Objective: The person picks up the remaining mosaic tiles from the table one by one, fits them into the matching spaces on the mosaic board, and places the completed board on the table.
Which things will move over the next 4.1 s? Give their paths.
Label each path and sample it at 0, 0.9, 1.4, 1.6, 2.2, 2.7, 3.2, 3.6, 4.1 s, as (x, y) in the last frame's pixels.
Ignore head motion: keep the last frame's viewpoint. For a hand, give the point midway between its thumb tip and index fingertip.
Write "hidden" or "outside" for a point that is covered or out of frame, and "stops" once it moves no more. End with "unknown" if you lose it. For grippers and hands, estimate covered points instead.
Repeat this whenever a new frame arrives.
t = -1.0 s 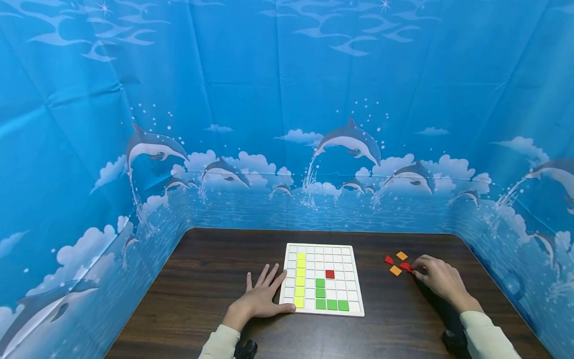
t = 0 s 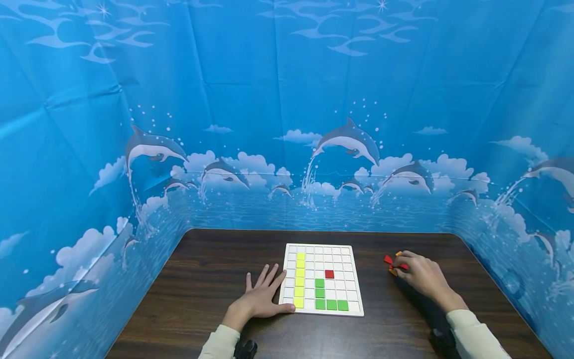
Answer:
red quarter-circle tile: (392, 265) (366, 266) (350, 265) (344, 267) (329, 270) (320, 273) stops
right hand: (387, 272) (361, 269) (346, 269) (339, 270) (325, 273) (315, 276) (313, 278) (314, 277) (320, 277)

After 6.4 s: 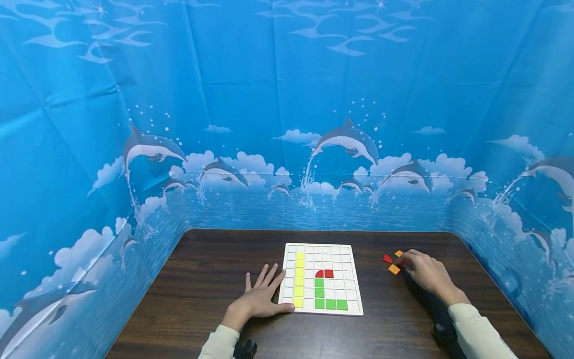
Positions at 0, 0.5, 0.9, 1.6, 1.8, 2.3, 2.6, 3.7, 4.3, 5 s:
red quarter-circle tile: (404, 264) (404, 265) (404, 265) (404, 265) (402, 265) (394, 266) (391, 265) (362, 267) (344, 269) (337, 273)
right hand: (396, 268) (399, 269) (399, 269) (398, 270) (397, 269) (388, 264) (384, 263) (354, 265) (338, 268) (331, 273)

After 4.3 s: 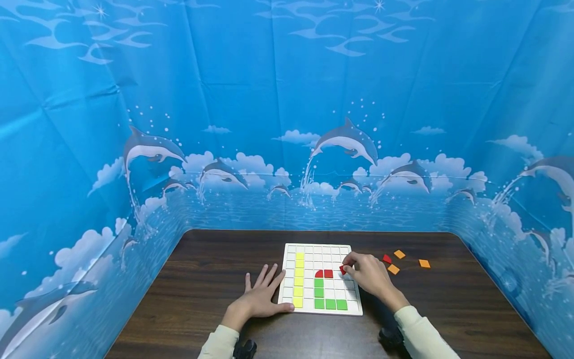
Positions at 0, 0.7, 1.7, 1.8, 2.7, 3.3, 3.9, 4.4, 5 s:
right hand: (338, 268) (331, 273) (331, 275) (331, 276) (347, 276) (374, 271) (390, 269) (388, 274) (389, 276)

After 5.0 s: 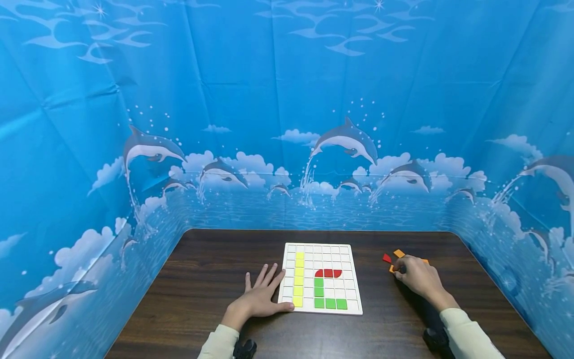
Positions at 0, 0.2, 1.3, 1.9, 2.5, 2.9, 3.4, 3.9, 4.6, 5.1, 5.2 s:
orange square tile: (393, 269) (392, 269) (374, 264) (361, 264) (345, 266) (339, 265) stops
right hand: (389, 275) (388, 275) (369, 270) (356, 269) (341, 271) (334, 269) (331, 268) (332, 269) (332, 269) (336, 269) (338, 269)

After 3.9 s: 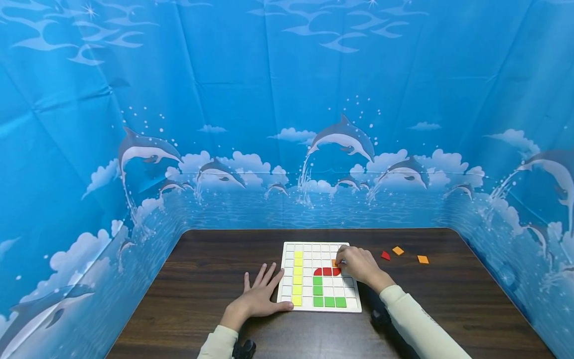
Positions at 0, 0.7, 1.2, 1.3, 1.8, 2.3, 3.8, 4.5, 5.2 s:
red quarter-circle tile: (386, 255) (386, 255) (386, 255) (386, 255) (386, 255) (386, 255) (385, 256) (384, 257) (370, 257)
right hand: (331, 267) (331, 268) (334, 268) (336, 267) (351, 263) (368, 258) (380, 257) (379, 260) (364, 260)

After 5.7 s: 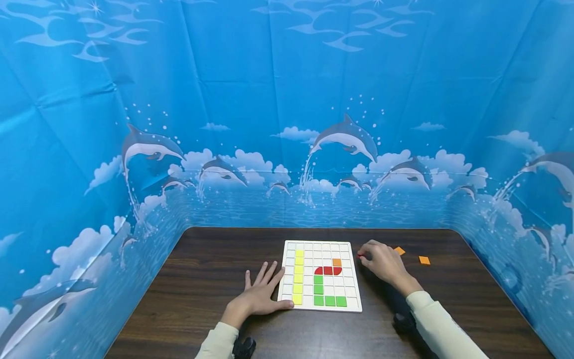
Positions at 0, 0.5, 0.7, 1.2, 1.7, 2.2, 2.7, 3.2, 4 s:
red quarter-circle tile: (361, 256) (350, 253) (348, 252) (339, 254) stops
right hand: (353, 259) (344, 257) (341, 258) (332, 256) (327, 256) (329, 257) (331, 258) (331, 260) (345, 256)

